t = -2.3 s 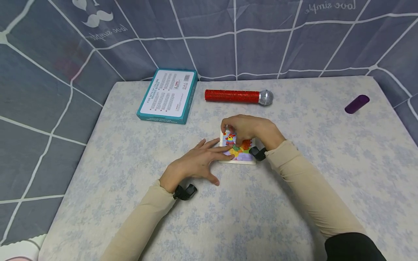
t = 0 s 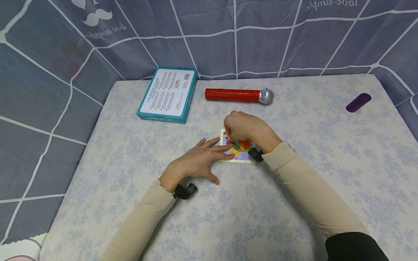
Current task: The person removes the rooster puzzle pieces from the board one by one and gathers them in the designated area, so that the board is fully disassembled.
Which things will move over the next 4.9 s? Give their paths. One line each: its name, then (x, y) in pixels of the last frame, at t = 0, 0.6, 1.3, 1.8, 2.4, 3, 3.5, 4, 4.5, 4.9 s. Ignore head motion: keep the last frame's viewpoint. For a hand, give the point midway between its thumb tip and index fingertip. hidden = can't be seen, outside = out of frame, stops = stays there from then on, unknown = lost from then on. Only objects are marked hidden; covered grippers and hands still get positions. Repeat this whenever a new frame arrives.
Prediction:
puzzle piece with rooster head and sun: (227, 136) (227, 135) (225, 133) (228, 134) (265, 131) (275, 133) stops
right hand: (228, 140) (228, 136) (220, 134) (228, 134) (266, 131) (276, 134) (277, 129) (241, 135) stops

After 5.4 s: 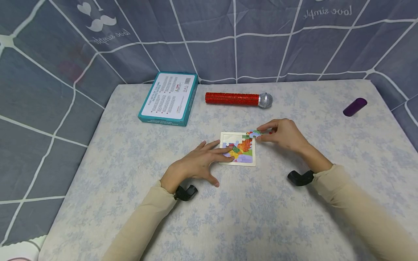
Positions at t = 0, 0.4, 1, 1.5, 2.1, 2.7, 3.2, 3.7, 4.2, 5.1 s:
light blue and green puzzle piece: (254, 134) (281, 133) (289, 135) (289, 136) hidden hidden hidden hidden hidden hidden
green and orange-red tail puzzle piece: (247, 141) (247, 141) (247, 141) (247, 141) (247, 141) (247, 141) (248, 140) (248, 140) (248, 139) (284, 135)
right hand: (257, 135) (282, 135) (292, 136) (291, 136) (277, 133) (244, 139) (245, 143) (246, 143) (245, 138) (283, 135)

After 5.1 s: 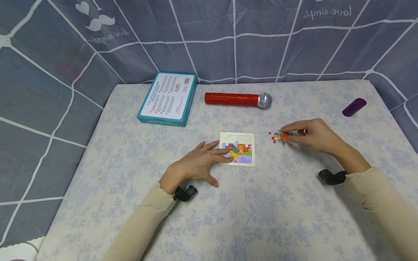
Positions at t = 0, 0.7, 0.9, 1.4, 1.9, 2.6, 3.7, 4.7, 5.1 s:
green and orange-red tail puzzle piece: (284, 136) (304, 137) stops
right hand: (283, 136) (304, 137) (304, 137) (304, 138) (292, 130) (233, 145) (232, 147) stops

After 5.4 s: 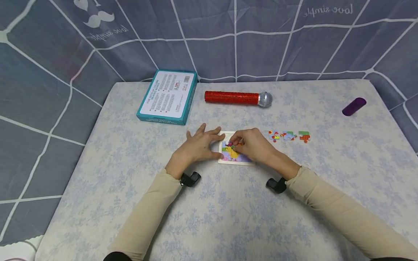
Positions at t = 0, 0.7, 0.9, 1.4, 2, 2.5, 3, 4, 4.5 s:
lilac and green rooster chest puzzle piece: (227, 146) (228, 146) (236, 145) (266, 147) (276, 148) (277, 147) (276, 147) hidden hidden
right hand: (230, 146) (231, 144) (239, 144) (272, 147) (280, 148) (281, 147) (281, 147) (239, 146) (240, 147)

